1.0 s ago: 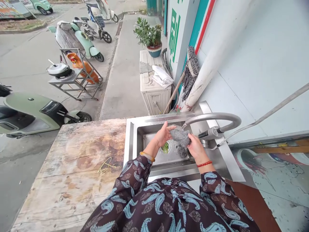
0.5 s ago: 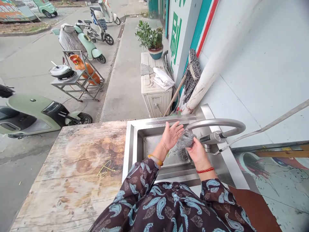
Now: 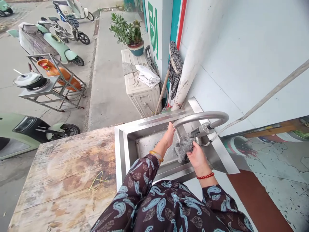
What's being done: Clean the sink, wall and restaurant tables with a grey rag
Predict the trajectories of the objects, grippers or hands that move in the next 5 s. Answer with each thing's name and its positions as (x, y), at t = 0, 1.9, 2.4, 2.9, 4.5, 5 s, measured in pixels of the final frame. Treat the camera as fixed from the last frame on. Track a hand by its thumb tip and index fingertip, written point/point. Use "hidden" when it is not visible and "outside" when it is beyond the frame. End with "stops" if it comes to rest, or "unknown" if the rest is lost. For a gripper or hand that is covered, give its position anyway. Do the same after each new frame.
grey rag: (183, 148) (172, 134) (174, 134) (170, 134) (163, 146) (167, 147)
left hand: (171, 123)/(177, 123) (167, 142)/(166, 136) (168, 143)/(165, 141) (156, 141)/(152, 140) unknown
right hand: (192, 141)/(191, 142) (178, 125)/(181, 128) unknown

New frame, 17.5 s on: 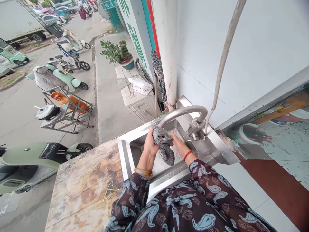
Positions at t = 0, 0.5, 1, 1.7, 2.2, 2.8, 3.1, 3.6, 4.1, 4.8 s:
grey rag: (164, 144) (162, 138) (157, 142) (162, 138) (151, 145) (150, 152) (156, 152) (155, 156) (158, 156) (158, 157)
left hand: (154, 126)/(156, 131) (156, 137)/(160, 137) (162, 137)/(166, 138) (169, 146)/(167, 141) (155, 142)/(153, 141) (153, 150)/(152, 148) (160, 150)/(159, 148) (148, 145)/(153, 139) (159, 146)/(162, 145) (153, 153)/(158, 141)
right hand: (172, 131)/(167, 135) (167, 141)/(162, 140) (153, 138)/(155, 141) (166, 126)/(165, 128) (160, 152)/(156, 145) (188, 136)/(185, 140) (176, 142)/(168, 145) (151, 165)/(153, 157) unknown

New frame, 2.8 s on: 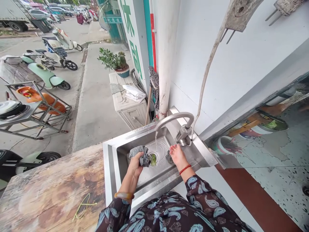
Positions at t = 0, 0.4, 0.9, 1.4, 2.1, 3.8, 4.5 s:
grey rag: (141, 155) (147, 155) (147, 157) (150, 158) (150, 158) (300, 105) (264, 96)
left hand: (144, 153)/(143, 152) (151, 152)/(150, 151) (141, 145)/(146, 141) (151, 148)/(154, 147) (146, 153)/(150, 143) (182, 147)/(179, 146) (210, 156)/(202, 155)
right hand: (177, 142)/(174, 146) (166, 146)/(159, 149) (143, 163)/(145, 158) unknown

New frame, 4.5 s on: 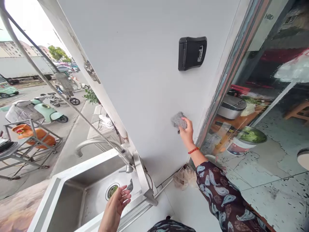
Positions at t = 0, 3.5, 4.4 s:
grey rag: (179, 121) (202, 128) (182, 100)
left hand: (121, 187)/(126, 186) (170, 155)/(170, 157) (147, 177)/(149, 178)
right hand: (182, 125)/(180, 117) (204, 122)/(203, 121) (176, 107)/(183, 93)

